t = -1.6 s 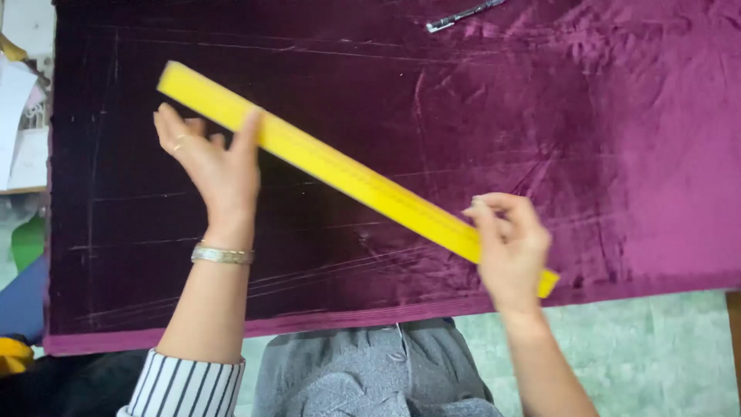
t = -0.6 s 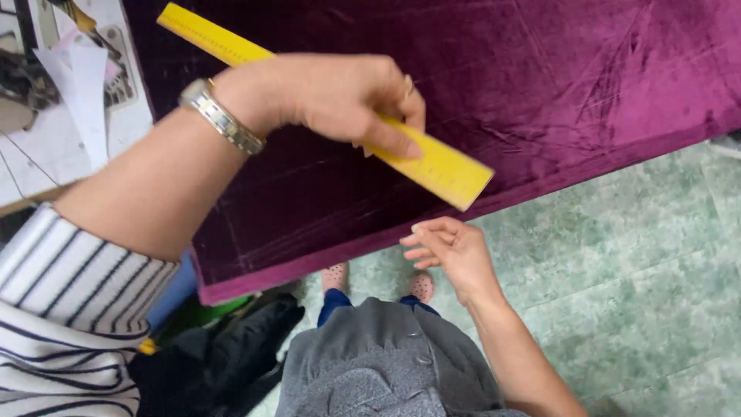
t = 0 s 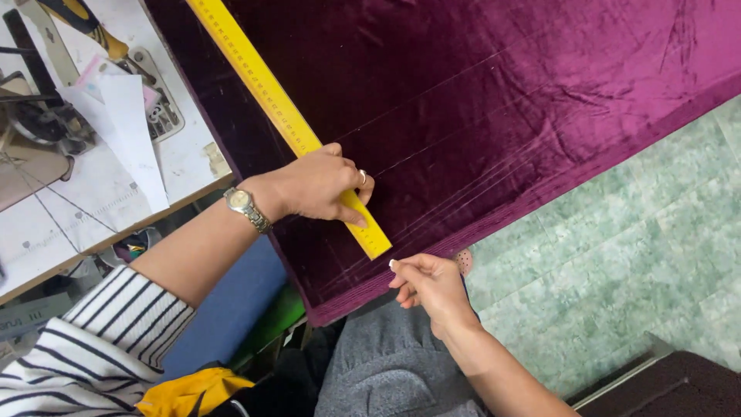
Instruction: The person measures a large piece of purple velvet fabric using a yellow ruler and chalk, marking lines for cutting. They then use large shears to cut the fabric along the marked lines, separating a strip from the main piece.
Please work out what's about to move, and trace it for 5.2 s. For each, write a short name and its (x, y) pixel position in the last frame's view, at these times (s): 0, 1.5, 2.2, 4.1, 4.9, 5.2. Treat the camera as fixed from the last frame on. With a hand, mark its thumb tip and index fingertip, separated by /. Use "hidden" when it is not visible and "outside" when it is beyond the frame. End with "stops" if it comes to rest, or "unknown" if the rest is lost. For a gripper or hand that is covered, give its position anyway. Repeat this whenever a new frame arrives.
yellow ruler: (281, 110) (278, 142) (279, 142) (415, 247) (519, 190) (515, 183)
small white tailor's chalk: (393, 264) (369, 269) (370, 268) (661, 124) (638, 109) (654, 86)
left hand: (374, 235)/(361, 201) (351, 241)/(339, 221) (351, 240)/(345, 220) (243, 309)/(239, 310) (380, 292)/(363, 306) (377, 286)/(365, 291)
right hand: (393, 265)/(392, 267) (371, 272)/(367, 275) (370, 271)/(367, 272) (663, 129)/(661, 130) (645, 113)/(640, 110) (662, 84)/(663, 83)

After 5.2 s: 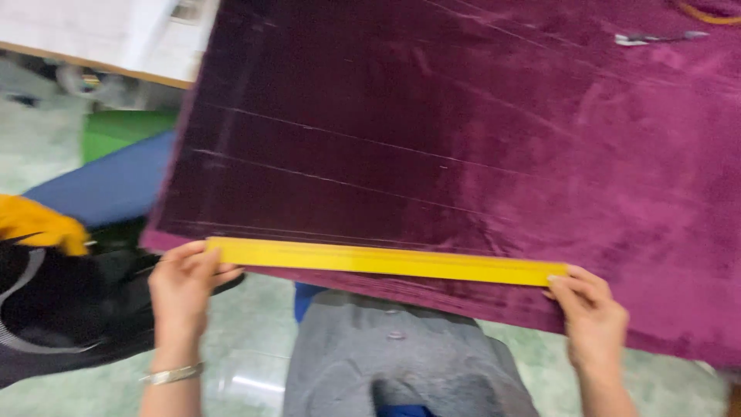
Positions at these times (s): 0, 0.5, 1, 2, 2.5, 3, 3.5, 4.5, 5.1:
yellow ruler: (387, 262) (372, 260) (375, 259) (406, 265) (403, 266) (401, 266) (379, 263) (374, 261) (384, 266)
small white tailor's chalk: (551, 279) (568, 284) (572, 283) (575, 288) (574, 288) (575, 288) (573, 289) (580, 283) (268, 226)
left hand: (218, 249)/(208, 247) (212, 240)/(208, 243) (217, 241)/(214, 243) (230, 246)/(229, 248) (228, 245)/(228, 248) (228, 244)/(227, 248) (222, 245)/(219, 245) (221, 241)/(214, 244) (268, 264)/(258, 249)
right hand: (556, 282)/(559, 282) (568, 289)/(566, 287) (575, 286)/(572, 285) (579, 289)/(580, 284) (579, 288)/(579, 288) (579, 287)/(578, 289) (577, 290)/(575, 289) (584, 285)/(581, 284) (272, 228)/(266, 224)

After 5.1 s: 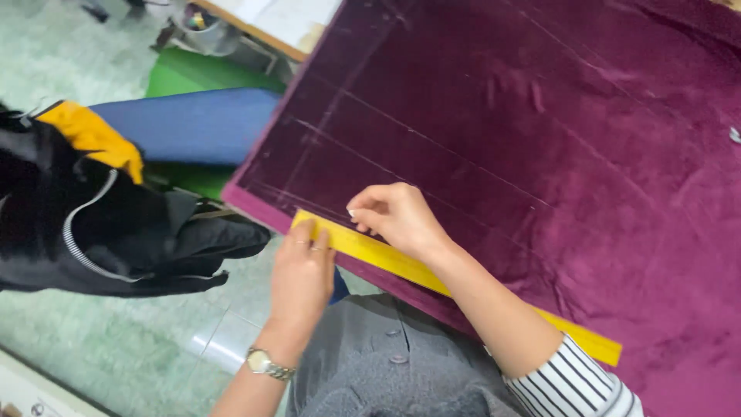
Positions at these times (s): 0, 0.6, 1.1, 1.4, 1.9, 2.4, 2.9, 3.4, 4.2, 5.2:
yellow ruler: (446, 284) (407, 271) (404, 272) (421, 272) (453, 281) (445, 276) (442, 275) (440, 274) (437, 277) (456, 282)
small white tailor's chalk: (352, 213) (300, 205) (303, 208) (351, 230) (481, 274) (448, 262) (498, 282) (588, 314) (581, 314) (626, 356)
left hand: (330, 248)/(324, 231) (343, 279)/(339, 242) (352, 291)/(356, 246) (353, 287)/(357, 246) (349, 286)/(361, 246) (454, 314)/(462, 286) (455, 310)/(483, 295) (466, 322)/(485, 296) (518, 348)/(524, 317) (298, 217)/(287, 215)
right hand: (355, 216)/(350, 211) (307, 204)/(305, 205) (310, 206)/(310, 212) (358, 227)/(356, 230) (489, 273)/(487, 275) (460, 257)/(458, 267) (505, 281)/(507, 285) (593, 313)/(594, 318) (592, 318)/(595, 323) (629, 360)/(632, 359)

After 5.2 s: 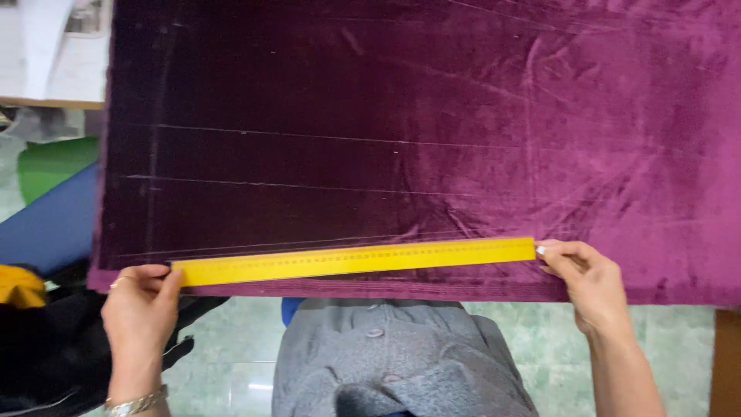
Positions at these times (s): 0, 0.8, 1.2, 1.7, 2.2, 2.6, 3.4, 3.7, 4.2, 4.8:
yellow ruler: (357, 259) (338, 267) (307, 269) (299, 266) (294, 266) (296, 266) (304, 266) (305, 265) (301, 267) (238, 274)
small white tailor's chalk: (541, 250) (524, 257) (495, 261) (493, 260) (490, 261) (489, 261) (488, 263) (489, 263) (343, 230) hidden
left hand: (179, 272)/(168, 275) (132, 277)/(131, 288) (109, 272)/(108, 282) (111, 274)/(108, 282) (111, 274)/(106, 284) (111, 273)/(106, 282) (111, 273)/(109, 281) (111, 272)/(110, 282) (141, 284)/(137, 281) (196, 305)/(177, 278)
right hand: (544, 253)/(546, 251) (531, 261)/(531, 261) (501, 263)/(499, 265) (497, 263)/(497, 265) (494, 263)/(492, 265) (494, 263)/(494, 266) (493, 266)/(493, 268) (496, 266)/(493, 267) (350, 235)/(346, 231) (124, 258)/(127, 258)

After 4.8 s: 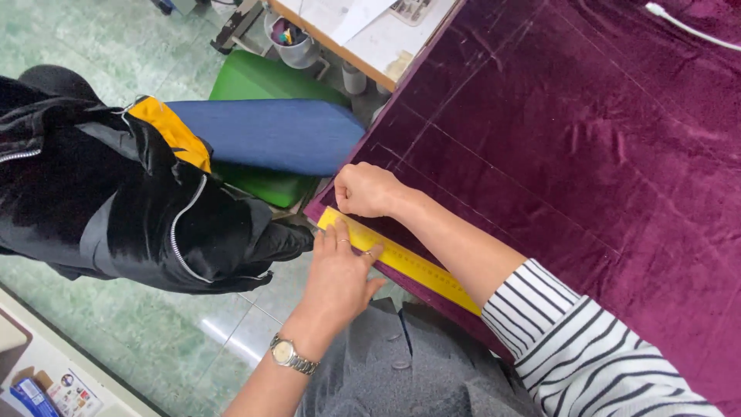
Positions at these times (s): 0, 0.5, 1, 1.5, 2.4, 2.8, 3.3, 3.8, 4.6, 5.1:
yellow ruler: (434, 278) (437, 278) (461, 291) (477, 299) (527, 314) (619, 355) outside outside outside outside
small white tailor's chalk: hidden hidden (494, 276) (643, 345) (619, 341) outside outside outside outside outside
left hand: (384, 281)/(378, 249) (386, 282)/(384, 248) (384, 272)/(387, 251) (432, 292)/(445, 273) (525, 291)/(484, 285) (621, 329)/(586, 317) outside outside outside unknown
right hand: (345, 206)/(344, 207) (360, 219)/(358, 218) (507, 282)/(500, 283) (644, 352)/(651, 352) (624, 346)/(612, 334) outside outside outside outside outside

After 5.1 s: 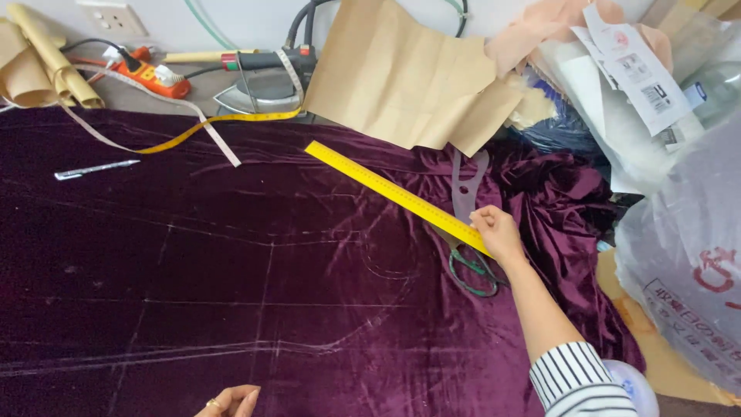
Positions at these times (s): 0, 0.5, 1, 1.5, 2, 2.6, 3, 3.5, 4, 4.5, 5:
yellow ruler: (405, 200) (420, 207) (418, 215) (423, 217) (399, 203) (406, 218) (409, 213) (444, 199) stops
small white tailor's chalk: (472, 217) (483, 235) (638, 405) hidden hidden hidden hidden hidden hidden hidden hidden
green-handled shears: (456, 248) (456, 248) (456, 248) (456, 248) (456, 248) (456, 248) (456, 248) (459, 249) (459, 247) (456, 243) (459, 272)
right hand: (473, 217)/(473, 222) (482, 237)/(483, 240) (641, 408)/(637, 408) (522, 275)/(519, 274) (453, 232)/(453, 217) (438, 247)/(446, 232) (448, 249)/(448, 226) (480, 255)/(477, 248) (481, 286)/(483, 252) (481, 281)/(479, 252) (441, 297)/(434, 289)

